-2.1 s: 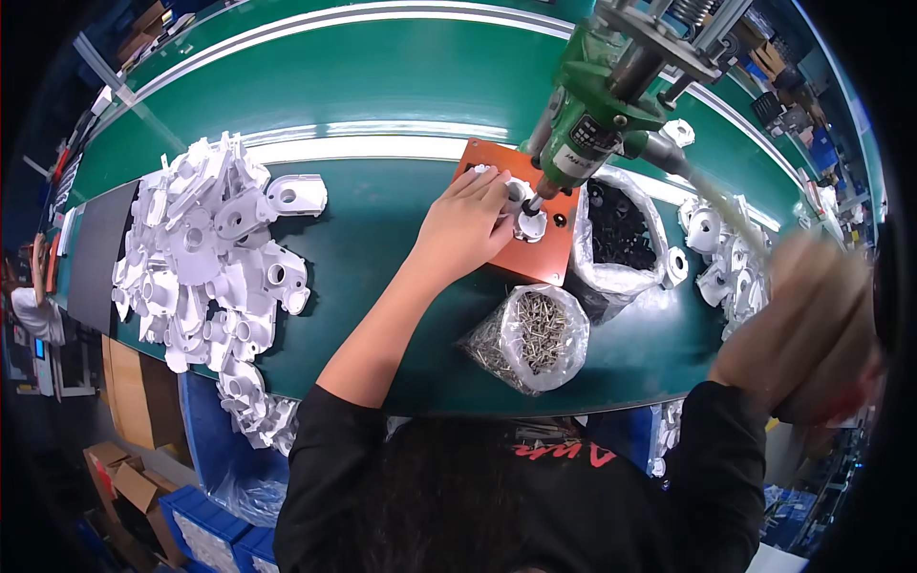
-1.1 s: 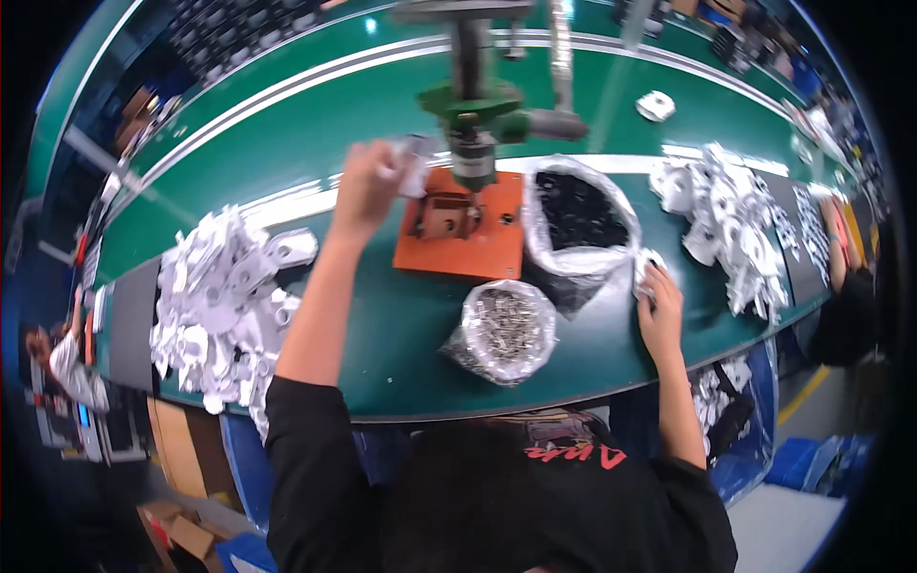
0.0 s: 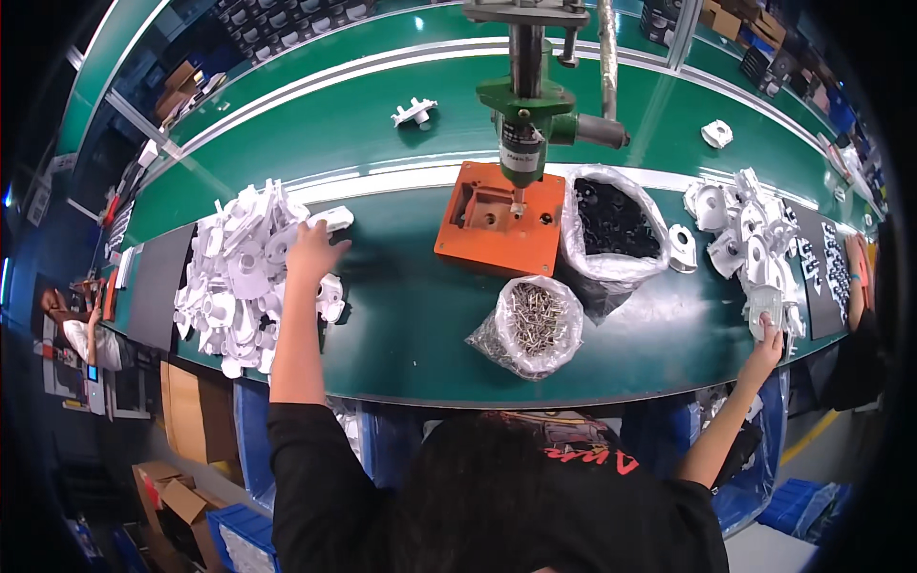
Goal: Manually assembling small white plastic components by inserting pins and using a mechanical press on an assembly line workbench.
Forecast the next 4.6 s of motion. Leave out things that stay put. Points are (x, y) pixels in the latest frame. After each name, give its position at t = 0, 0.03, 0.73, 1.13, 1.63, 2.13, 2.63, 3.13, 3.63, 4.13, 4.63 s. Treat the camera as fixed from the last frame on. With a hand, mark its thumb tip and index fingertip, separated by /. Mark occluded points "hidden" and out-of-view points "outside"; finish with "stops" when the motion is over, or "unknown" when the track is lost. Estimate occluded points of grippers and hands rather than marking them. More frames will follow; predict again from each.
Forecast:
white plastic housing with socket: (331, 219) (332, 219) (409, 222) (563, 300) (580, 310) (610, 281) (535, 243) (508, 207) (504, 208) stops
white plastic plate with pegs: (764, 311) (765, 312) (706, 332) (587, 314) (594, 316) (612, 295) (534, 257) (518, 219) (513, 224) stops
small black round cap: hidden hidden hidden hidden hidden hidden hidden hidden (539, 204) (520, 210) (519, 211)
left hand: (342, 238)/(322, 217) (342, 238)/(322, 216) (372, 218)/(384, 211) (584, 280)/(580, 252) (577, 280)/(574, 271) (578, 303)/(569, 278) (505, 270)/(495, 256) (489, 229)/(490, 222) (484, 227)/(481, 220) (487, 233)/(490, 217) (489, 230)/(492, 214)
right hand: (765, 324)/(768, 315) (767, 326)/(769, 317) (729, 321)/(712, 306) (592, 298)/(595, 255) (606, 286)/(604, 261) (601, 303)/(605, 264) (597, 219)/(602, 200) (592, 182)/(596, 181) (546, 209)/(549, 198) (525, 225)/(525, 213) (545, 256)/(543, 246)

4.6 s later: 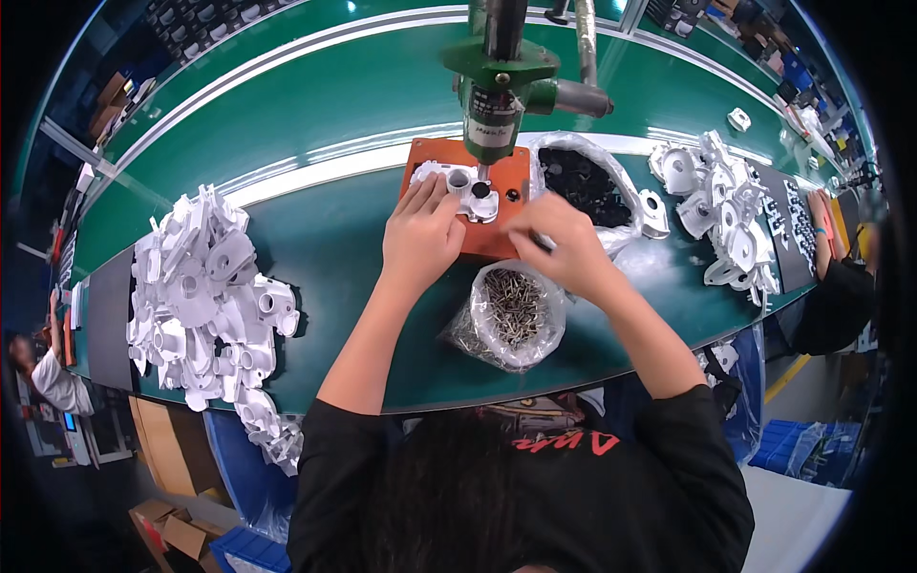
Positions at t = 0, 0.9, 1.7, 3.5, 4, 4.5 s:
right hand: (516, 238)/(514, 228) (524, 299)/(522, 291) (508, 301)/(514, 293) (520, 304)/(521, 294) (521, 309)/(520, 297) (510, 312)/(507, 300)

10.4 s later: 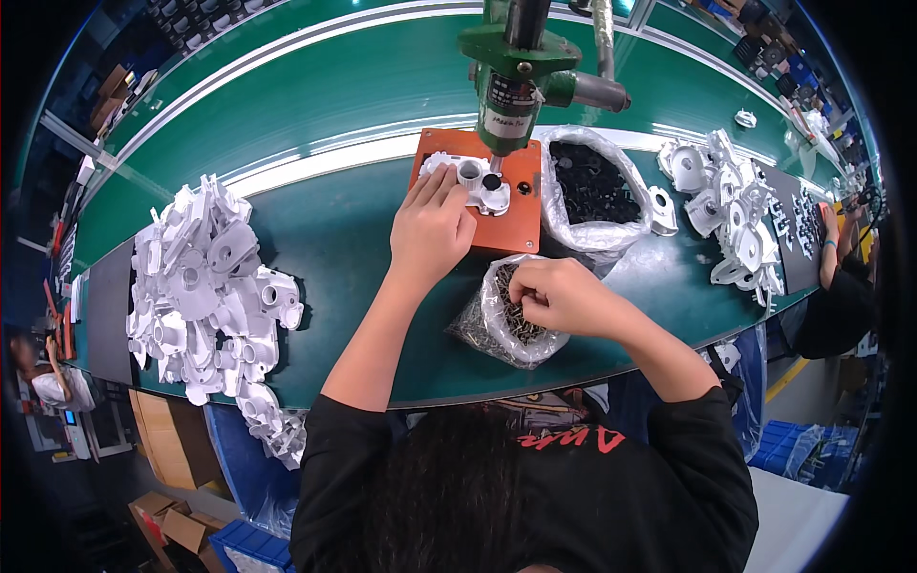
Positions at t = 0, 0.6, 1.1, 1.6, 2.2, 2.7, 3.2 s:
right hand: (528, 301)/(521, 294) (538, 284)/(531, 275) (536, 287)/(530, 281) stops

